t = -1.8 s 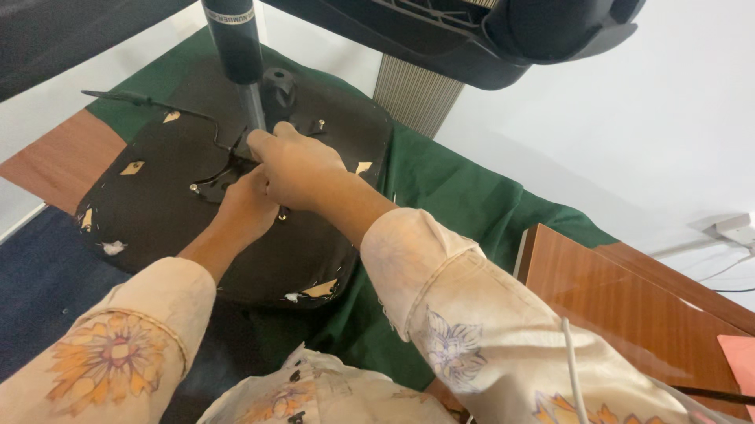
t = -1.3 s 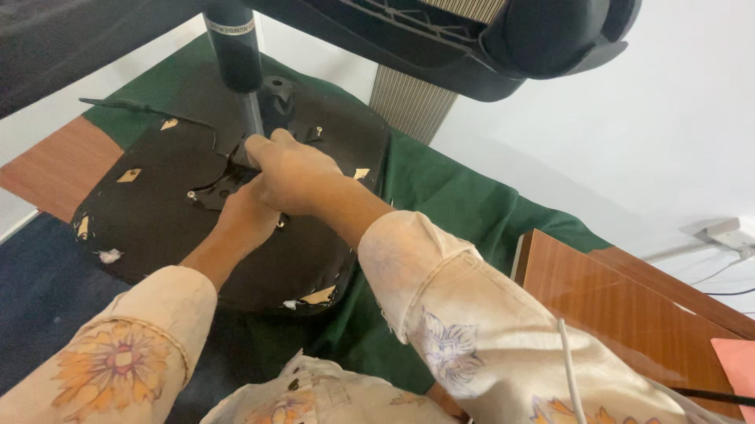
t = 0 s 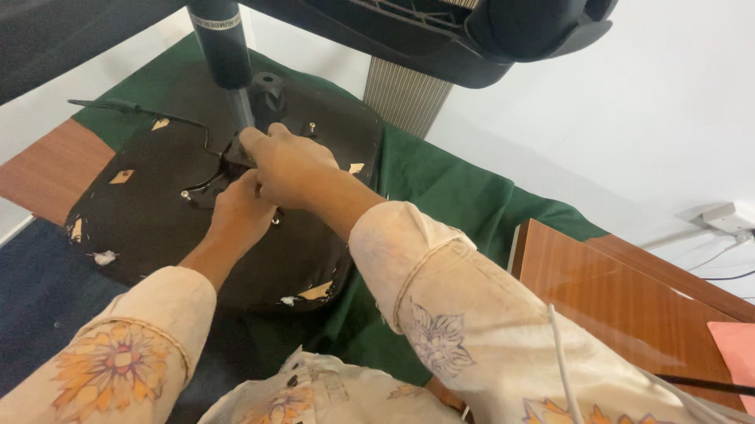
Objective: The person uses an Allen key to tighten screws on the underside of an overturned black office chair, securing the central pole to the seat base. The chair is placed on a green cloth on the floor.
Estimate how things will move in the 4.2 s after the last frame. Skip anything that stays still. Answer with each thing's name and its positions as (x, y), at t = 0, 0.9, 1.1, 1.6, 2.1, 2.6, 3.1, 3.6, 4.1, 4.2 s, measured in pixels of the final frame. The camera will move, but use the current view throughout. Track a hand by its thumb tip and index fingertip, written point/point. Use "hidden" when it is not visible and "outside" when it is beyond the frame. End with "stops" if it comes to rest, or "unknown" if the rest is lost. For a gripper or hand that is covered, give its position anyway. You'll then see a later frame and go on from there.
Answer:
left hand: (277, 187)/(269, 182) (277, 187)/(272, 181) (280, 189)/(270, 183) (285, 190)/(273, 181) (284, 200)/(273, 183) (266, 244)/(263, 217) (263, 251)/(260, 220) (265, 257)/(266, 223) stops
right hand: (263, 189)/(255, 150) (265, 186)/(253, 150) (263, 184)/(253, 155) (266, 187)/(247, 151) (267, 192)/(255, 151) (260, 167)/(267, 144) (281, 172)/(282, 153) (260, 158)/(280, 149) (276, 173)/(268, 156) (270, 172)/(267, 156)

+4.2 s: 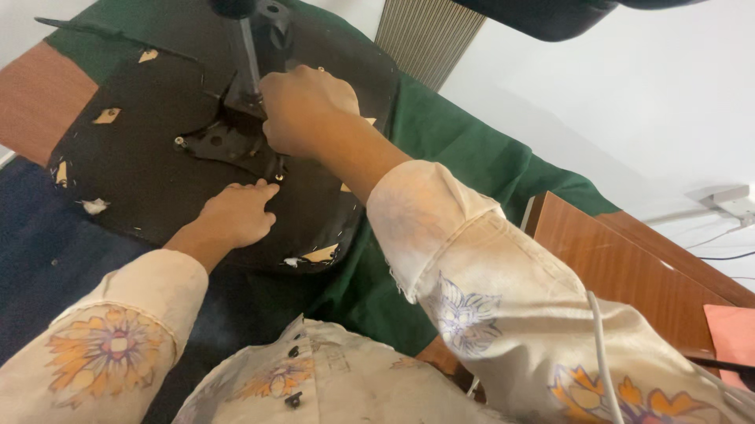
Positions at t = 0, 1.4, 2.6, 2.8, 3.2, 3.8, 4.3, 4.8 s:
left hand: (269, 218)/(272, 183) (266, 218)/(270, 180) (295, 162)/(275, 155) (293, 144)/(282, 129) (278, 146)/(274, 131) (270, 175)/(266, 153) (236, 223)/(233, 204) (155, 199)/(130, 180)
right hand: (281, 125)/(278, 105) (279, 131)/(275, 104) (279, 161)/(279, 96) (280, 142)/(267, 100) (281, 142)/(272, 104) (280, 121)/(298, 93) (283, 130)/(286, 101) (307, 124)/(315, 97)

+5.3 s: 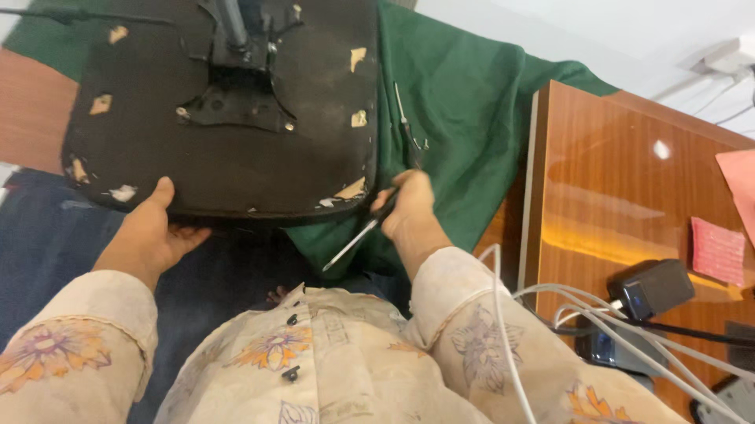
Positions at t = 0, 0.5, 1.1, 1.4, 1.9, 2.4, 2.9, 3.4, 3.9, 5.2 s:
black office chair: (236, 80) (263, 79) (252, 73) (232, 76) (213, 83) (192, 71) (172, 78) (181, 86) stops
large black-handled screwdriver: (367, 227) (357, 252) (366, 234) (349, 249) (318, 193) (245, 228) (207, 246) (209, 244) (213, 228) (255, 213)
left hand: (166, 182)/(177, 193) (177, 179)/(194, 191) (195, 192)/(214, 200) (164, 200)/(181, 207) (305, 183)/(286, 184) (266, 214)/(262, 222) (202, 222)/(228, 220) (219, 223)/(228, 228) (226, 206)/(217, 215) (275, 197)/(270, 206)
right hand: (399, 172)/(397, 177) (366, 182)/(371, 197) (377, 166)/(389, 177) (343, 194)/(358, 199) (337, 130)/(339, 140) (330, 159)/(336, 167) (345, 167)/(342, 167) (346, 141)/(348, 133) (346, 149)/(345, 129) (384, 156)/(387, 147)

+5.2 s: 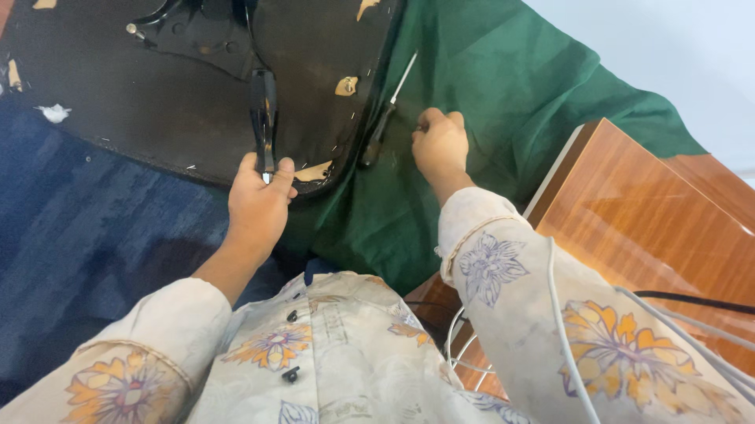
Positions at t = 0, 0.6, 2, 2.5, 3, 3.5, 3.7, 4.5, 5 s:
large black-handled screwdriver: (267, 174) (269, 174) (249, 176) (241, 177) (238, 179) (235, 183) (233, 182) (332, 161) (370, 195)
silver screw: hidden hidden hidden (313, 104) (375, 118) stops
left hand: (291, 162)/(284, 168) (294, 163)/(287, 171) (274, 169)/(270, 172) (268, 170)/(264, 175) (261, 171)/(259, 176) (259, 174)/(257, 180) (258, 172)/(255, 179) (268, 170)/(263, 174) (213, 154)/(195, 147)
right hand: (417, 134)/(423, 125) (417, 161)/(418, 151) (396, 130)/(406, 127) (310, 114)/(314, 97) (420, 163)/(422, 152) (382, 103)/(385, 93) (356, 100)/(355, 93) (377, 105)/(369, 116) (407, 150)/(403, 158)

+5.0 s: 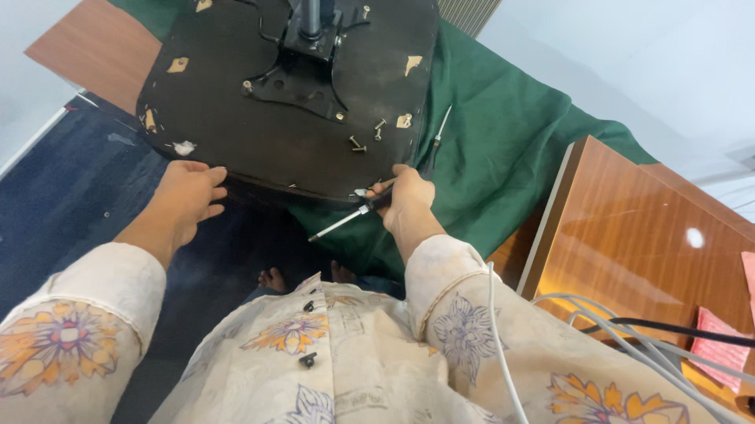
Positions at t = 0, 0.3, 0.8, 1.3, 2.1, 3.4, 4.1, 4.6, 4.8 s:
black office chair: (301, 64) (308, 60) (302, 61) (297, 71) (273, 68) (303, 66) (327, 88) (322, 83) (319, 86)
large black-handled screwdriver: (365, 208) (378, 230) (386, 233) (397, 217) hidden (389, 224) (428, 216) (409, 168) (401, 145)
small black-handled screwdriver: (436, 141) (436, 141) (436, 141) (430, 137) (422, 132) (449, 174) (451, 146) (419, 132) (415, 129)
left hand: (220, 173)/(203, 169) (197, 154)/(165, 148) (166, 136)/(166, 141) (184, 170)/(189, 166) (160, 177)/(173, 182) (200, 158)/(206, 156) (269, 204)/(270, 206) (263, 204)/(251, 206) (248, 189)/(218, 173)
right hand: (398, 165)/(394, 174) (404, 174)/(412, 188) (405, 178)/(415, 181) (419, 162)/(424, 166) (421, 156)/(439, 150) (419, 166)/(414, 175) (425, 154)/(430, 163) (397, 159)/(426, 156) (394, 157)/(423, 150)

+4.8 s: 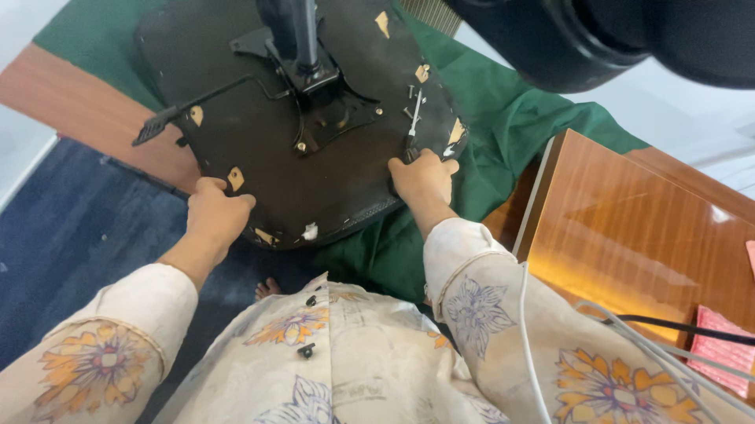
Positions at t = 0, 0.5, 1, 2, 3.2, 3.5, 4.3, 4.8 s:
black office chair: (316, 97) (287, 82) stops
large black-handled screwdriver: (398, 151) (369, 83) (318, 75) hidden hidden hidden hidden hidden
small black-handled screwdriver: (412, 134) (384, 107) stops
left hand: (249, 202)/(220, 188) (290, 177)/(271, 141) (290, 177)/(287, 135) (295, 165)/(288, 139) (300, 175)/(300, 138) (302, 175)/(301, 141) (302, 174)/(302, 149) (302, 176)/(298, 129)
right hand: (393, 164)/(421, 158) (336, 65)/(356, 79) (280, 53)/(309, 73) (258, 97)/(248, 46) (271, 96)/(261, 58) (275, 99)/(260, 56) (277, 100)/(267, 65) (274, 93)/(255, 58)

